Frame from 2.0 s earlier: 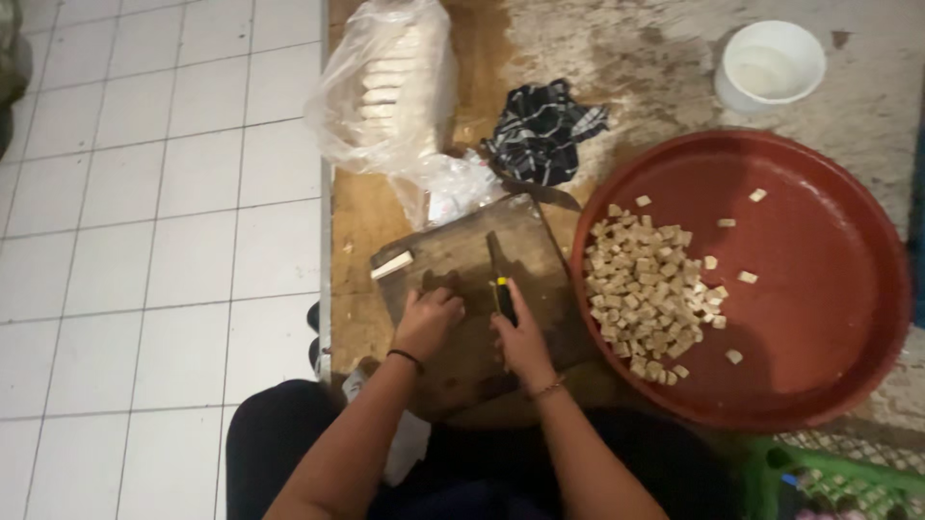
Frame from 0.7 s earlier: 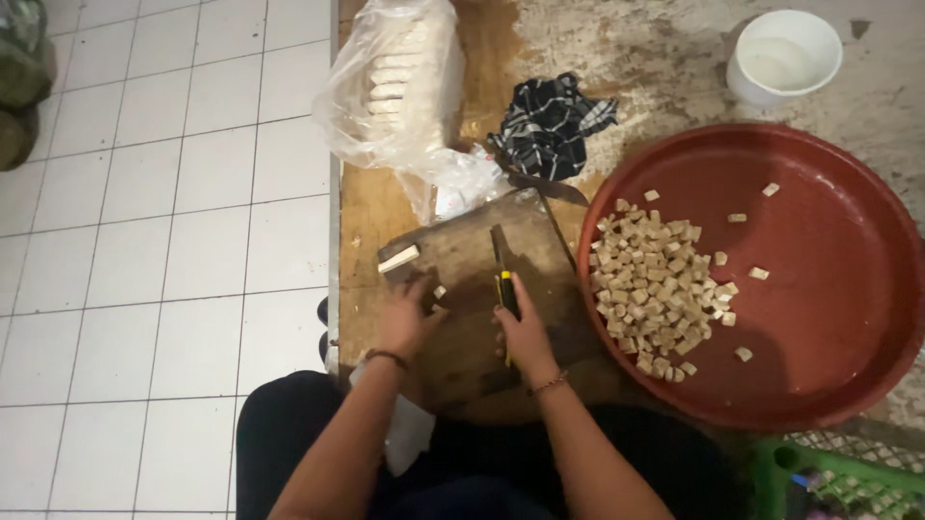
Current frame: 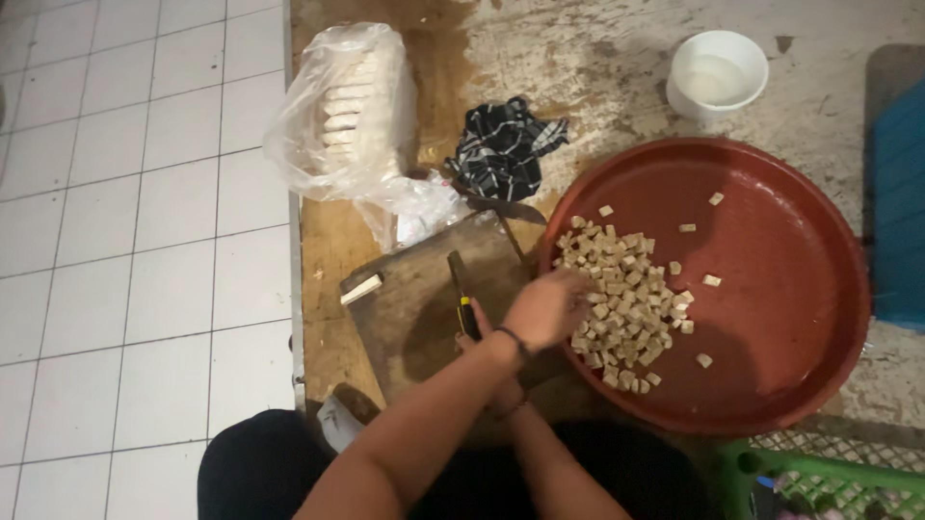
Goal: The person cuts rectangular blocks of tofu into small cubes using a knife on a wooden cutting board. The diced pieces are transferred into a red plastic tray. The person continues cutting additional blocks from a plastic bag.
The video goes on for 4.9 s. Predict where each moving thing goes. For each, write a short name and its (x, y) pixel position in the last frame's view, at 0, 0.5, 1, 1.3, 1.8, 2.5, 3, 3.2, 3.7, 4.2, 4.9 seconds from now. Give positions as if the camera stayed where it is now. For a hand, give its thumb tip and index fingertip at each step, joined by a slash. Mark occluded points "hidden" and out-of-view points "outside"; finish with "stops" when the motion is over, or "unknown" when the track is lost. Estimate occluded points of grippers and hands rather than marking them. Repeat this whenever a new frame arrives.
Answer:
yellow and black knife: (464, 300) (463, 303) (467, 299) (466, 300) (459, 295) (437, 328) (439, 325) (439, 342) (435, 335) (437, 331) (449, 339)
narrow tofu strip: (361, 289) (361, 289) (370, 290) (370, 293) (408, 310) (420, 294) stops
left hand: (582, 305)/(589, 289) (427, 291)/(418, 264) (362, 301)/(360, 293) (364, 301)/(362, 288) (403, 320)/(399, 301) (422, 300)/(419, 299) (420, 301)/(418, 300) (419, 300)/(415, 298) (418, 301)/(417, 295) (422, 301)/(419, 300) (419, 311)/(408, 290)
right hand: (458, 339)/(473, 299) (460, 340)/(470, 302) (464, 331)/(477, 297) (462, 332)/(475, 297) (461, 333)/(466, 293) (453, 358)/(439, 321) (455, 358)/(448, 324) (451, 371)/(443, 332) (450, 370)/(440, 331) (453, 365)/(442, 326) (462, 375)/(456, 336)

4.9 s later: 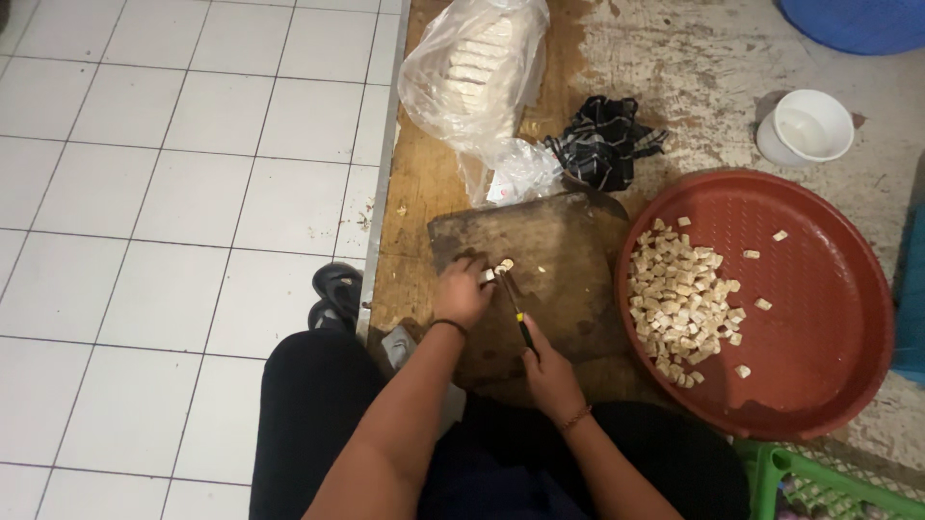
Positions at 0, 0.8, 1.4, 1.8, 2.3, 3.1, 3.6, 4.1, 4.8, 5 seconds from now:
left hand: (489, 285)/(483, 264) (483, 282)/(482, 278) (485, 284)/(481, 264) (481, 285)/(480, 275) stops

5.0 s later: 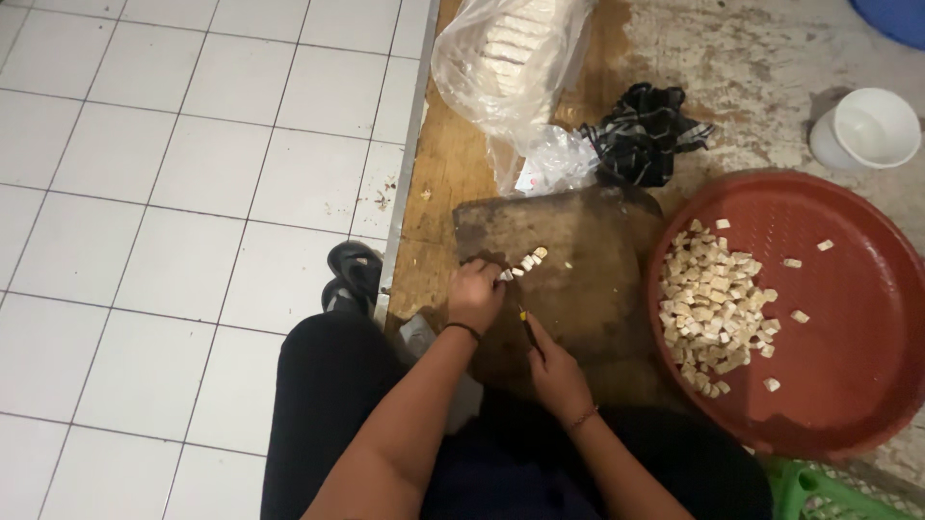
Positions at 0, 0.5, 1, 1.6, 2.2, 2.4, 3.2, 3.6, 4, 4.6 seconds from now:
yellow and black knife: (523, 316) (527, 324) (534, 315) (522, 312) (529, 320) (542, 330) (589, 347) (575, 345) (563, 347) (572, 349)
narrow tofu strip: (519, 269) (516, 269) (518, 265) (519, 262) (519, 263) (520, 263) (525, 256) (522, 259) (519, 261) (492, 248)
left hand: (500, 284)/(498, 277) (499, 280)/(496, 271) (499, 281)/(496, 268) (496, 277)/(495, 273) (501, 278)/(496, 275) (501, 277)/(497, 270) (504, 267)/(510, 256) (529, 278)/(519, 240) (533, 274)/(531, 247) (510, 246)/(504, 249)
right hand: (531, 351)/(529, 312) (536, 357)/(535, 320) (539, 349)/(540, 310) (533, 351)/(532, 314) (541, 351)/(537, 318) (555, 366)/(555, 330) (596, 386)/(606, 341) (580, 383)/(590, 340) (564, 391)/(576, 347) (572, 384)/(587, 351)

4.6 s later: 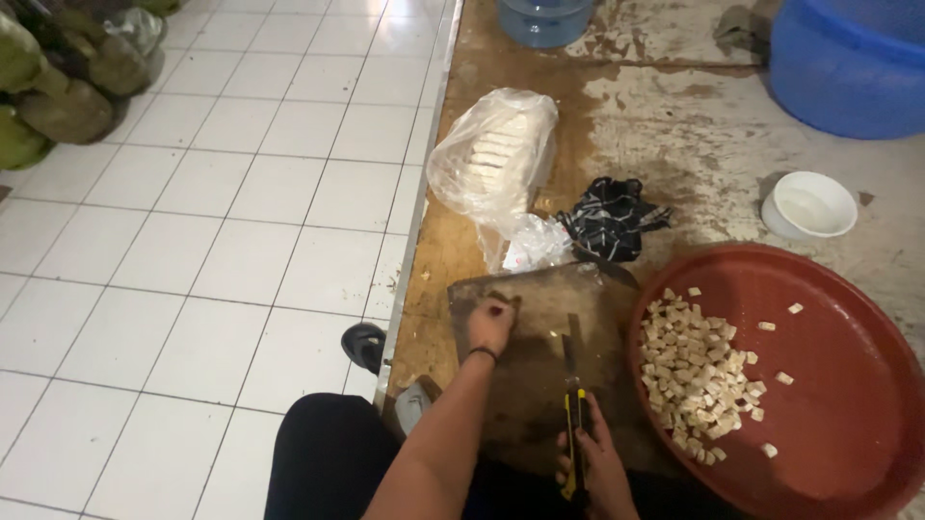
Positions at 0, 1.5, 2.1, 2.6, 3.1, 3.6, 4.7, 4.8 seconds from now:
yellow and black knife: (574, 396) (582, 404) (588, 337) (567, 342) (554, 354) stops
left hand: (513, 305)/(508, 309) (611, 323)/(615, 317) (487, 231)/(488, 220) (462, 181)/(464, 185) (456, 193)/(454, 196) (461, 186)/(457, 185) (479, 174)/(473, 170) (495, 172)/(491, 163)
right hand: (576, 429)/(589, 398) (576, 427)/(575, 402) (573, 368)/(573, 362) (562, 369)/(568, 357) (547, 381)/(556, 368) (548, 373)/(555, 360) stops

